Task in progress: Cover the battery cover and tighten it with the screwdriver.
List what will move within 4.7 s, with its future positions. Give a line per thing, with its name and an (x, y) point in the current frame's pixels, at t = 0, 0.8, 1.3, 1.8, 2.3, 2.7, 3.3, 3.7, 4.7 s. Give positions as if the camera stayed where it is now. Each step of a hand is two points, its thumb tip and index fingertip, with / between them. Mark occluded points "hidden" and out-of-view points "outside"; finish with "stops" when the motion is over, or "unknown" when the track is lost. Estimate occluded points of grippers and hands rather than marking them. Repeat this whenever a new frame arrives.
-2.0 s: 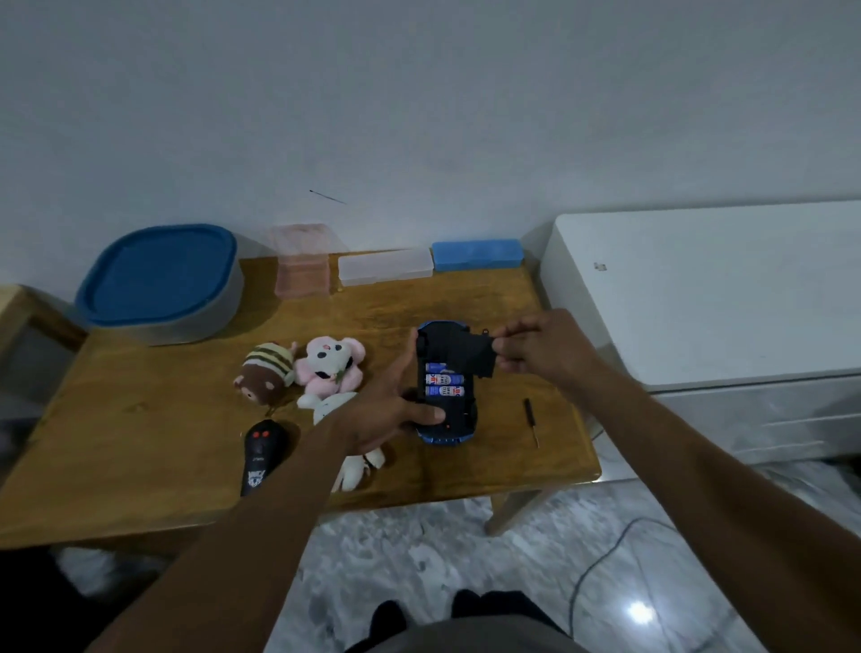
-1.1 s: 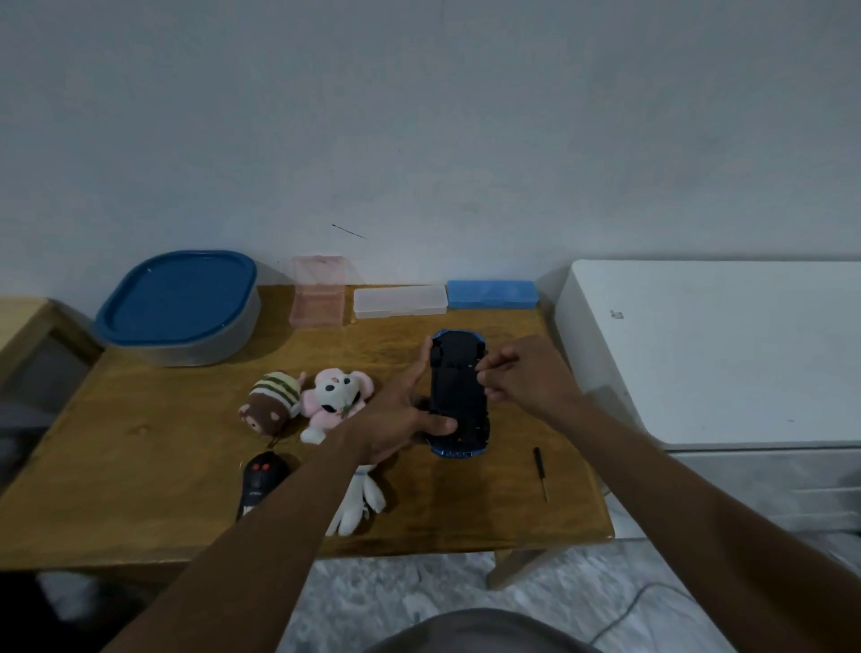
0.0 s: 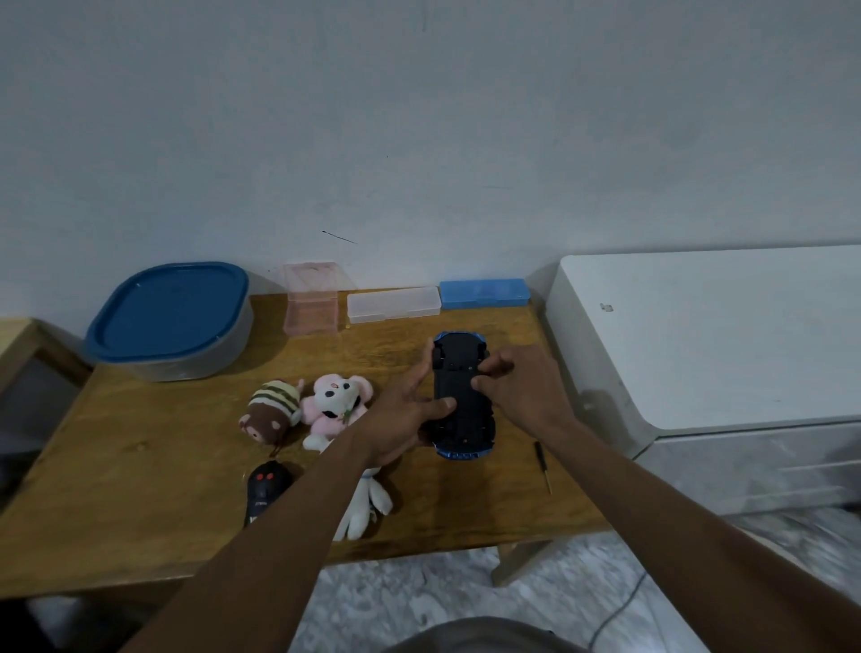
blue toy car with black underside: (461, 396) (473, 411) (488, 414) (496, 416) (486, 406) (478, 376) (465, 367) (469, 370) (483, 375)
black battery cover: (461, 392) (473, 407) (488, 412) (496, 413) (485, 404) (480, 372) (466, 361) (470, 365) (484, 370)
small black screwdriver: (542, 464) (542, 464) (542, 464) (548, 463) (544, 389) (509, 315) (486, 310) (491, 312) (498, 316)
left hand: (456, 405)/(441, 341) (467, 417)/(452, 356) (484, 422)/(462, 366) (495, 423)/(466, 371) (483, 415)/(459, 361) (475, 382)/(455, 325) (460, 371)/(438, 315) (463, 375)/(444, 317) (478, 378)/(464, 320)
right hand: (473, 377)/(477, 368) (483, 393)/(491, 394) (507, 389)/(513, 394) (547, 444)/(549, 442) (540, 391)/(540, 396) (506, 312)/(510, 296) (488, 304)/(489, 292) (491, 308)/(491, 296) (495, 305)/(492, 302)

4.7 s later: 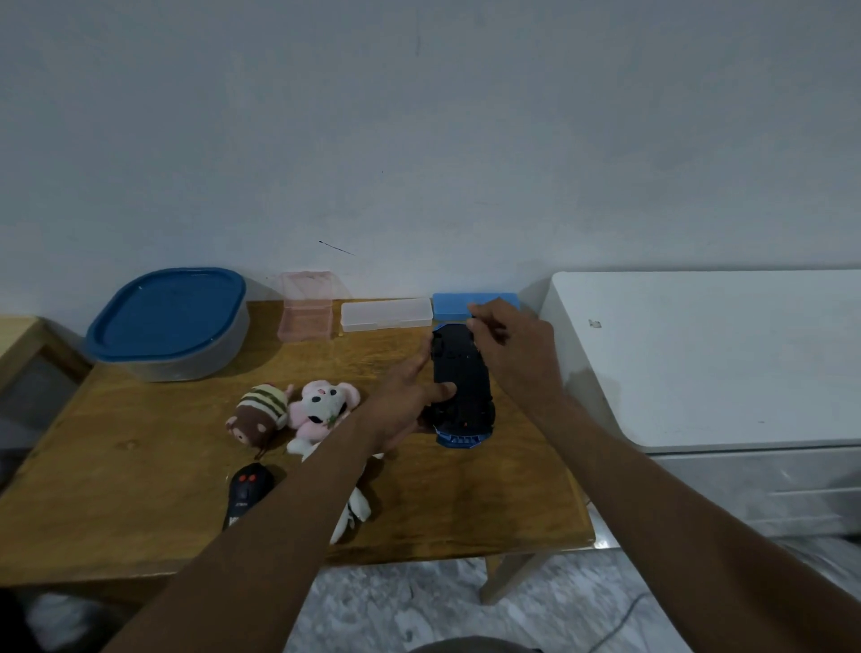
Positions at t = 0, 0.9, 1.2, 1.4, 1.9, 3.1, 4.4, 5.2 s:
right hand: (473, 317)/(471, 314) (471, 317)/(474, 318) (468, 313)/(479, 320) (473, 310)/(474, 312) (469, 313)/(480, 312) (475, 313)/(490, 310) (472, 308)/(484, 310) (478, 310)/(485, 303)

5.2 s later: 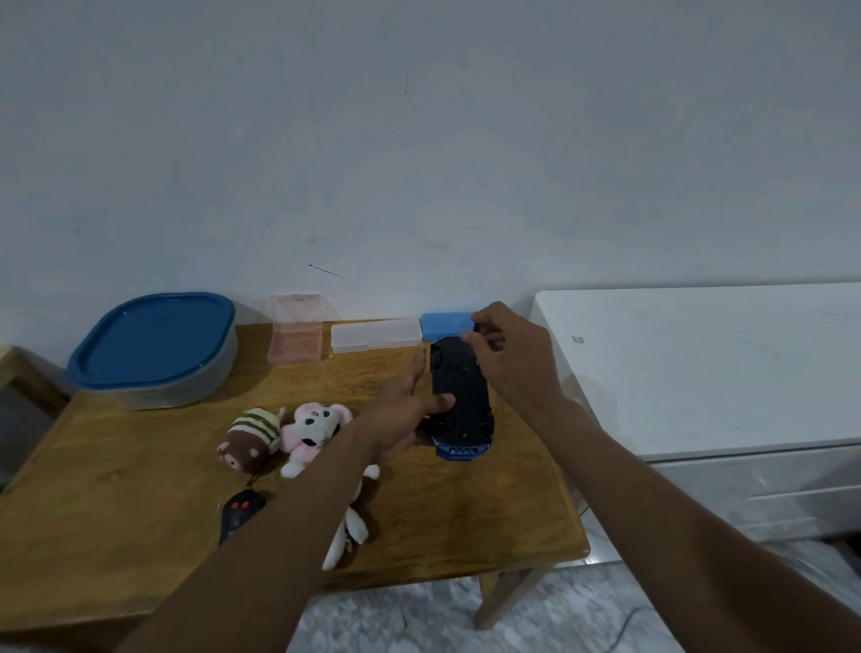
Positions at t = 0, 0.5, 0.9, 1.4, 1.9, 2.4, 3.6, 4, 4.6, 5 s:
blue toy car with black underside: (460, 399) (462, 402) (462, 404) (454, 408) (462, 425) (457, 443) (456, 478) (461, 471) (448, 464) (449, 465)
black battery cover: (461, 392) (463, 395) (464, 398) (456, 403) (463, 421) (460, 439) (459, 474) (465, 467) hidden hidden
small black screwdriver: (475, 335) (474, 335) (475, 341) (482, 347) (505, 383) (513, 418) (516, 437) stops
left hand: (454, 401)/(430, 342) (456, 405)/(431, 347) (454, 409)/(427, 350) (448, 412)/(418, 358) (457, 430)/(452, 385) (455, 450)/(444, 406) (452, 483)/(448, 478) (459, 478)/(455, 475) (471, 446)/(455, 447) (480, 469)/(420, 449)
right hand: (471, 328)/(477, 321) (475, 323)/(475, 320) (474, 335)/(478, 332) (483, 335)/(493, 329) (500, 360)/(502, 353) (508, 414)/(512, 409) (512, 433)/(514, 431) stops

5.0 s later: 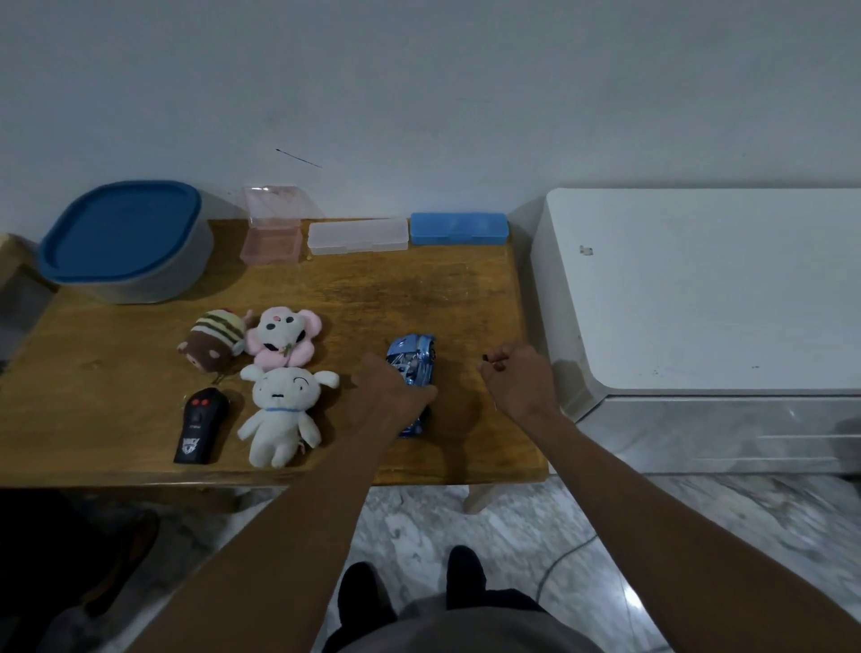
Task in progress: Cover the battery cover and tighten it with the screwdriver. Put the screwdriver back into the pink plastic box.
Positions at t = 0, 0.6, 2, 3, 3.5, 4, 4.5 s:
small black screwdriver: (487, 364) (497, 364) (274, 230) stops
left hand: (439, 389)/(382, 363) (442, 379)/(366, 356) (247, 246)/(240, 233) (244, 250)/(243, 242) (238, 238)/(243, 241) (240, 239)/(248, 236) (215, 234)/(217, 230)
right hand: (481, 358)/(487, 357) (490, 341)/(494, 339) (275, 223)/(275, 222) (270, 213)/(268, 207) (277, 239)/(278, 240) (286, 239)/(280, 233) (274, 231)/(276, 219)

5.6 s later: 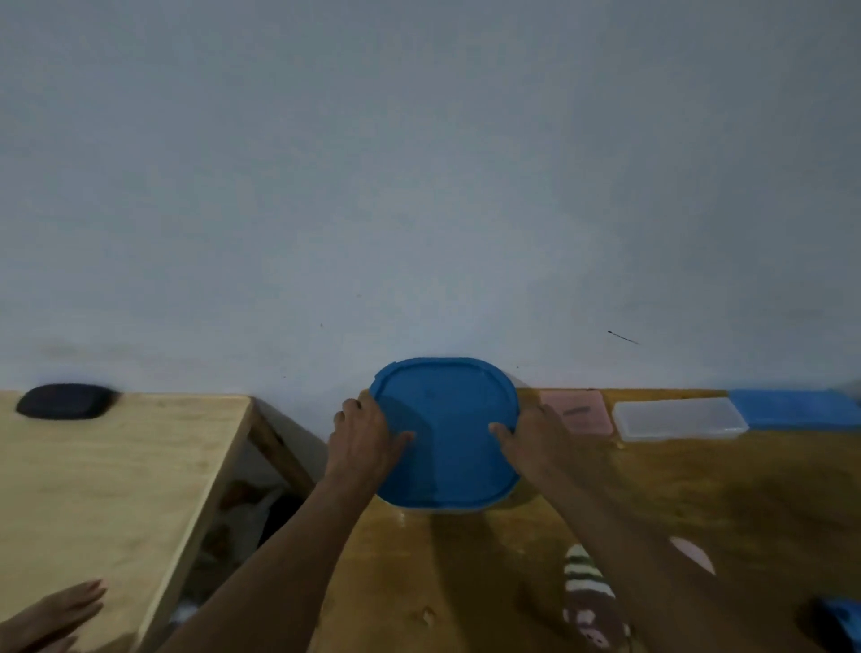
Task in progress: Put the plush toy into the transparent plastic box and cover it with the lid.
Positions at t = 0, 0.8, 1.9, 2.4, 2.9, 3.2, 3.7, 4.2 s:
blue container lid: (445, 432) (450, 441) (452, 459) (448, 644) (442, 649) (441, 647) outside (426, 629)
brown striped plush toy: (592, 596) (592, 596) (592, 596) (592, 596) (592, 596) (592, 596) (592, 596) (608, 588)
pink and white plush toy: (691, 555) (691, 555) (691, 555) (691, 555) (691, 555) (691, 555) (691, 555) (669, 588)
left hand: (412, 430)/(373, 405) (416, 437)/(359, 404) (414, 482)/(355, 422) outside/(337, 641) outside/(324, 644) outside/(325, 631) outside/(380, 608) outside/(628, 568)
right hand: (491, 418)/(507, 423) (475, 439)/(535, 394) (488, 486)/(514, 428) outside/(518, 612) outside/(508, 614) outside/(503, 612) outside/(536, 613) (692, 626)/(696, 572)

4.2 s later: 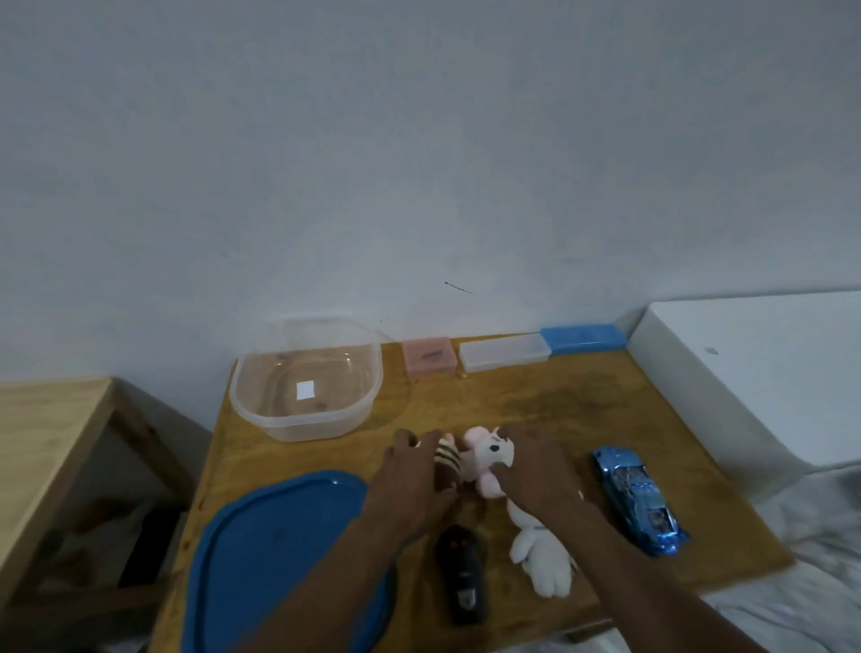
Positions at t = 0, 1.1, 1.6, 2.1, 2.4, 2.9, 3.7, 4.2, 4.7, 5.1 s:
brown striped plush toy: (441, 460) (319, 346) (292, 368) (302, 373) (295, 360) stops
pink and white plush toy: (488, 458) (385, 345) (329, 360) (335, 374) stops
white dog plush toy: (543, 545) (543, 545) (543, 545) (543, 545) (543, 545) (543, 545) (539, 523) (500, 448) (351, 341) (335, 363)
black remote with red buttons: (461, 574) (461, 574) (461, 574) (461, 574) (461, 574) (461, 574) (460, 544) (406, 453) (264, 333) (277, 354)
left hand: (458, 485)/(444, 428) (348, 361)/(324, 310) (304, 372)/(290, 331) (316, 375)/(299, 336) (305, 365)/(282, 325) (373, 412)/(352, 384) (487, 583)/(475, 529) (429, 488)/(422, 434) (290, 362)/(285, 327) (303, 375)/(296, 344)
right hand: (490, 462)/(497, 431) (389, 349)/(383, 316) (329, 371)/(323, 336) (329, 386)/(322, 351) (332, 375)/(325, 339) (404, 391)/(404, 364) (520, 553)/(505, 487) (478, 477)/(468, 414) (335, 371)/(329, 322) (315, 369)/(314, 336)

